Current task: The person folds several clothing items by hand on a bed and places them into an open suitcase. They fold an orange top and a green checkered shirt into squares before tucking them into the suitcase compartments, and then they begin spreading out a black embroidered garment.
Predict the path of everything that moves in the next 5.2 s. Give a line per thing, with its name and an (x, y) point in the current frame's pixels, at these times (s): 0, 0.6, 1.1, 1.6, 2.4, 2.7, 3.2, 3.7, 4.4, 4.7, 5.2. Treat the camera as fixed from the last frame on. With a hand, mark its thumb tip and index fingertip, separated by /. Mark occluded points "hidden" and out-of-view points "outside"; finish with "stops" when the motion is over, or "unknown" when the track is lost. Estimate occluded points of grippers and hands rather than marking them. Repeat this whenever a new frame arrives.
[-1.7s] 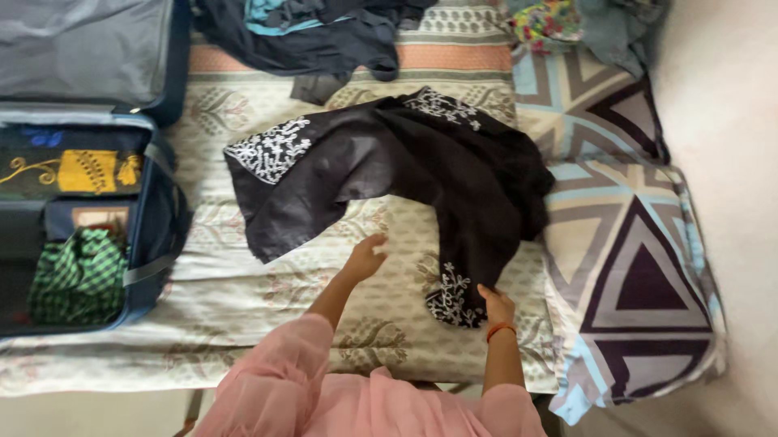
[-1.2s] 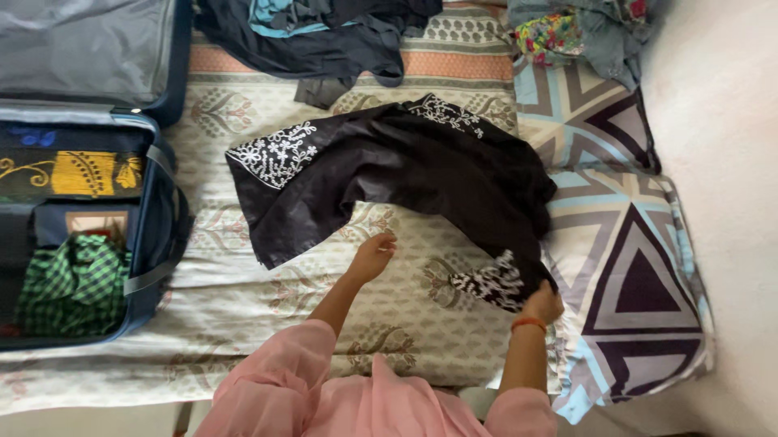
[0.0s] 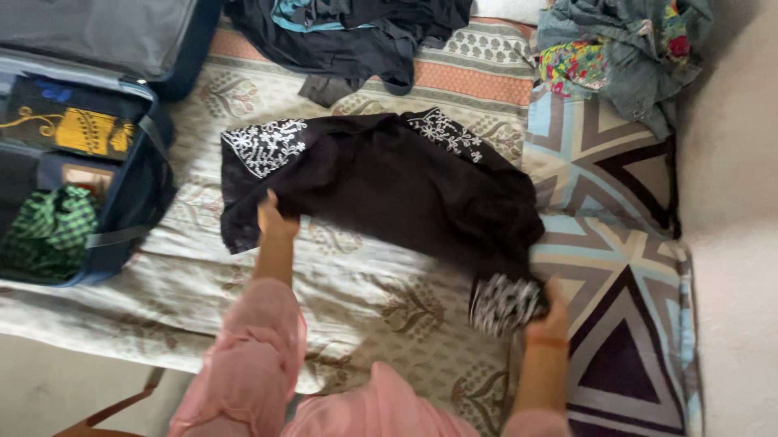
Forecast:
black garment with white embroidery: (391, 188) (350, 197) (352, 214) (338, 222) (364, 237) (368, 240) (373, 229) (357, 237) (291, 209) (276, 198) (258, 195)
left hand: (270, 183)/(279, 176) (188, 217)/(180, 211) (315, 283)/(303, 268) (423, 324)/(428, 306) (427, 371)/(442, 364) (429, 341)/(444, 344) (401, 301)/(403, 274) (300, 310)/(284, 302) (239, 265)/(241, 267) (173, 233)/(191, 227) (106, 223)/(79, 224)
right hand: (556, 275)/(544, 267) (505, 313)/(490, 300) (468, 342)/(470, 342) (468, 301)/(454, 297) (483, 348)/(493, 322) (467, 359)/(466, 347) (466, 295)/(467, 283) (348, 307)/(329, 299) (245, 277)/(235, 260) (249, 275)/(250, 269) (289, 275)/(296, 269)

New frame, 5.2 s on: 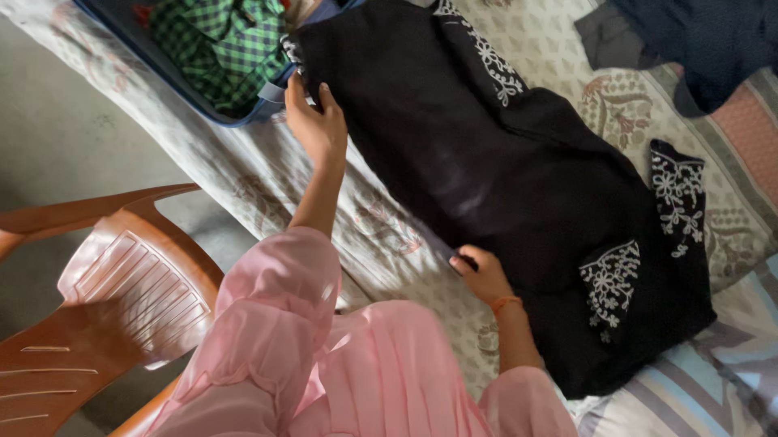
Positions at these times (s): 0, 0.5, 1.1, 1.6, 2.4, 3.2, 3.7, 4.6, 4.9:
black garment with white embroidery: (517, 194) (550, 182) (545, 180) (523, 191) (535, 193) (532, 191) (529, 187) (544, 189) (534, 213)
left hand: (321, 79)/(294, 62) (399, 84)/(382, 55) (367, 59)/(346, 46) (330, 80)/(316, 82) (345, 68)/(333, 78) (345, 92)/(331, 88) (458, 108)/(483, 85) (450, 42)/(466, 31) (419, 103)/(437, 71)
right hand: (452, 259)/(457, 250) (488, 221)/(489, 219) (459, 257)/(466, 251) (455, 247)/(455, 243) (457, 228)/(461, 215) (450, 224)/(449, 217) (541, 202)/(540, 190) (605, 230)/(610, 225) (557, 259)/(577, 240)

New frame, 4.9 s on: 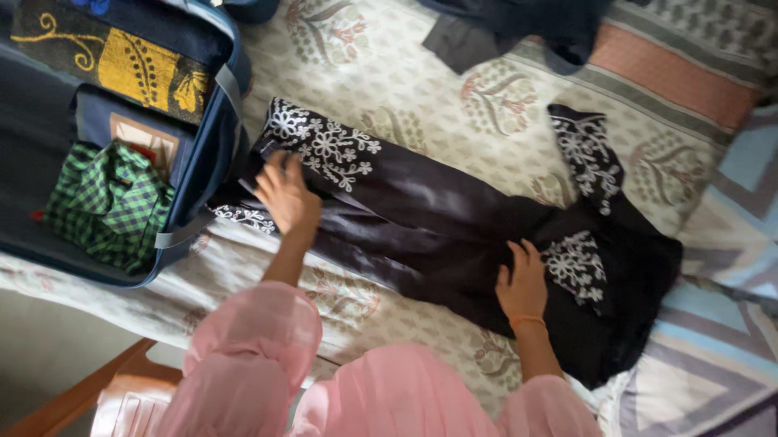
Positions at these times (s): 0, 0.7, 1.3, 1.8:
black garment with white embroidery: (456, 237) (500, 267) (502, 267) (491, 256)
left hand: (300, 190)/(299, 157) (526, 297)/(533, 292) (596, 281)/(583, 258) (482, 297)/(494, 293)
right hand: (503, 267)/(512, 243) (594, 329)/(630, 301) (575, 355)/(575, 335) (603, 327)/(596, 310)

